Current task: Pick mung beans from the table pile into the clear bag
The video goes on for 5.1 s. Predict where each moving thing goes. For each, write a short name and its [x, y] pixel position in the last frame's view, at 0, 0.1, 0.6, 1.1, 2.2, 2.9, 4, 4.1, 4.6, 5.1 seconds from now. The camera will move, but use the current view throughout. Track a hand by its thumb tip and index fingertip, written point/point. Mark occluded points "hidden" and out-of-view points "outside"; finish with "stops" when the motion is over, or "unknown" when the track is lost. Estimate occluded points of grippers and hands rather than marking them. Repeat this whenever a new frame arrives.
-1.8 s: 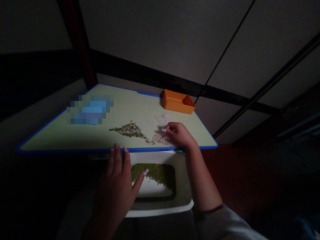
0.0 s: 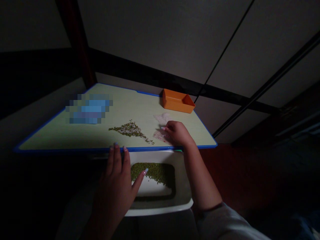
small clear pinkish plastic piece: [160, 135] [161, 135] [167, 130] [161, 132] [169, 130] [172, 126] [171, 124] [170, 124] [165, 124] [156, 125]
right hand: [163, 129]/[166, 132] [164, 128]/[167, 131] [171, 125]/[172, 129] [165, 125]/[168, 129] [173, 126]/[175, 129] [176, 122]/[177, 124] [174, 119]/[174, 121] [174, 118]/[174, 121] [170, 119]/[170, 121] [159, 120]/[161, 123]

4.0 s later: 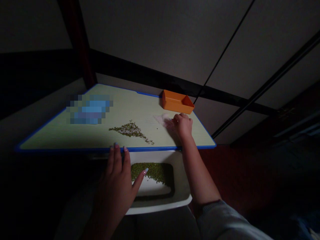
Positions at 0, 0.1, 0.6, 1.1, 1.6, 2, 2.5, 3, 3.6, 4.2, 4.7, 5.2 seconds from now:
small clear pinkish plastic piece: [170, 124] [170, 124] [164, 124] [156, 125] [144, 139] [147, 136] [153, 130] [160, 127] [162, 132] [164, 135] [163, 136] [162, 138]
right hand: [174, 119]/[173, 122] [173, 119]/[173, 121] [169, 119]/[170, 121] [159, 121]/[160, 123] [147, 131]/[152, 135] [150, 129]/[153, 131] [157, 125]/[158, 127] [166, 121]/[166, 123] [165, 127]/[165, 128] [168, 130]/[168, 132] [166, 131]/[167, 134] [164, 132]/[167, 135]

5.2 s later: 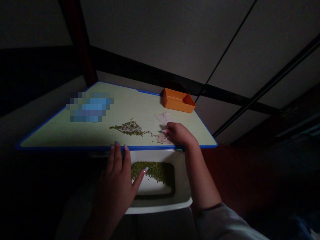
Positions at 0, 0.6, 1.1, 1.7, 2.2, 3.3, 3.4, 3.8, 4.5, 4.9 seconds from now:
right hand: [165, 131]/[168, 134] [162, 135]/[165, 138] [164, 128]/[165, 132] [161, 129]/[163, 133] [168, 125]/[170, 129] [167, 128]/[169, 132] [168, 128]/[170, 131] [166, 128]/[168, 132] [164, 130]/[168, 134] [164, 130]/[167, 134]

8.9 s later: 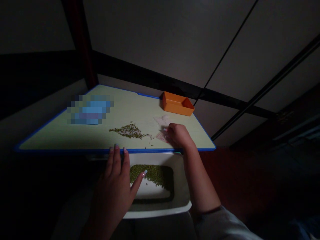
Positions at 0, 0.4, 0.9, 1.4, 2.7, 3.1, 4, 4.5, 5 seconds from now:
small clear pinkish plastic piece: [162, 135] [162, 134] [162, 130] [166, 128] [159, 136] [158, 138] [155, 138] [155, 142] [153, 140]
right hand: [168, 130]/[168, 132] [167, 128]/[169, 131] [168, 124]/[169, 126] [170, 123]/[171, 124] [162, 129]/[164, 132] [162, 130]/[164, 134] [158, 132]/[160, 134] stops

